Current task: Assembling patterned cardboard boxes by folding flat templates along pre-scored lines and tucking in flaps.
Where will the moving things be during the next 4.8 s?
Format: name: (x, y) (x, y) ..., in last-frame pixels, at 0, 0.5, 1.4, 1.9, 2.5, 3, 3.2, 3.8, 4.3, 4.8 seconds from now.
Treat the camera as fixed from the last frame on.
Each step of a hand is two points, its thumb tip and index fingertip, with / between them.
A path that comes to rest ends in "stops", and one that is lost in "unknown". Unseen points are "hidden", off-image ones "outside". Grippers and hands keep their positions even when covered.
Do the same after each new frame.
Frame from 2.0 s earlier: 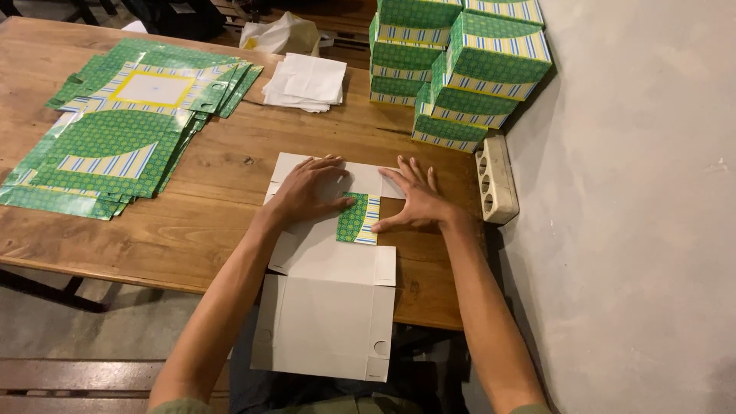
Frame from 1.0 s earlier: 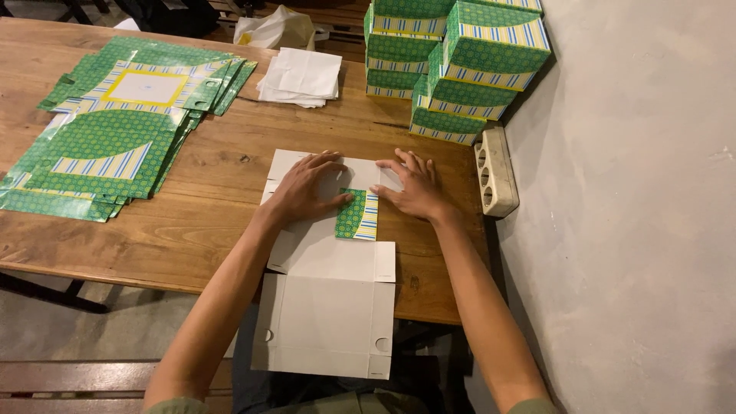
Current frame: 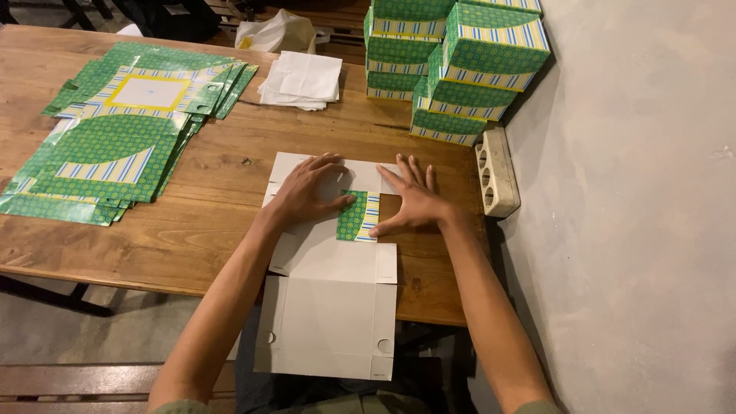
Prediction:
cardboard box template, white inside with green patterned outside: (332, 256) (332, 257) (333, 257) (333, 257) (338, 254) (351, 259) (353, 257) (364, 261) (366, 253) (366, 249)
left hand: (351, 200)/(347, 172) (351, 201)/(347, 172) (350, 199)/(347, 172) (343, 190)/(343, 169) (318, 179)/(295, 154) (318, 180)/(295, 161) (314, 170)/(302, 147) (323, 177)/(304, 163) (316, 152)/(309, 151) (312, 152)/(304, 146)
right hand: (370, 238)/(375, 166) (375, 199)/(378, 169) (370, 240)/(372, 173) (371, 196)/(372, 172) (342, 208)/(341, 186) (335, 216)/(338, 183) (339, 213)/(344, 181) (342, 212)/(345, 181) (353, 200)/(360, 172) (358, 196)/(368, 169)

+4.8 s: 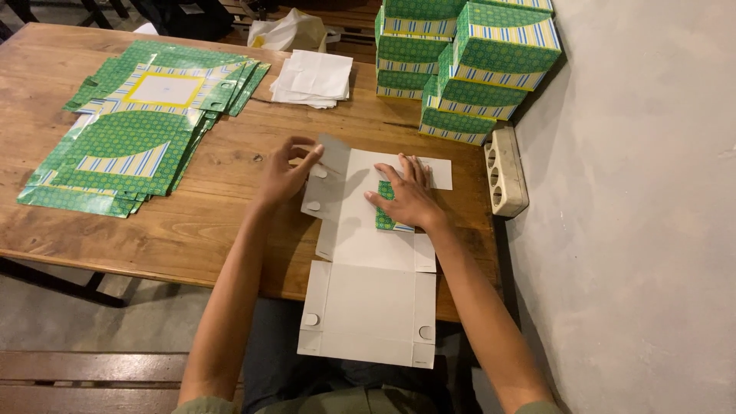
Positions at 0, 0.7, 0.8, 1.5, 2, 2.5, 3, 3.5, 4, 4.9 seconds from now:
left hand: (322, 150)/(315, 143) (350, 195)/(352, 169) (353, 201)/(355, 172) (348, 218)/(357, 179) (345, 179)/(337, 153) (348, 197)/(338, 154) (340, 220)/(340, 155) (349, 198)/(337, 148) (348, 181)/(334, 142) (351, 182)/(330, 146)
right hand: (367, 194)/(377, 167) (375, 169)/(376, 165) (375, 170)/(375, 165) (364, 189)/(377, 163) stops

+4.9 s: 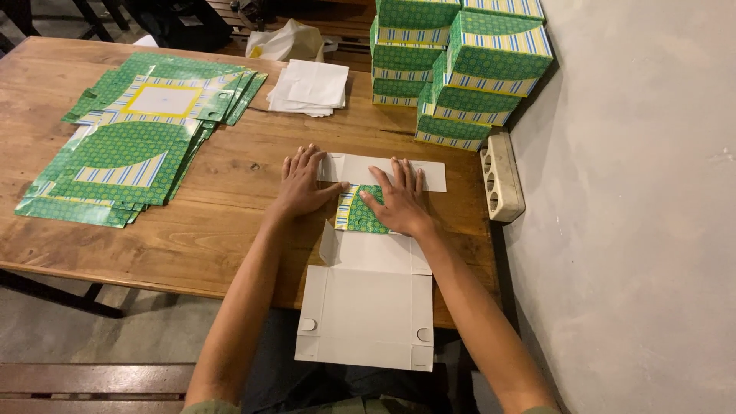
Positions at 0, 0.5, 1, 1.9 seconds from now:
left hand: (347, 189)/(327, 154) (346, 218)/(329, 157) (350, 194)/(326, 152) (341, 228)/(327, 149)

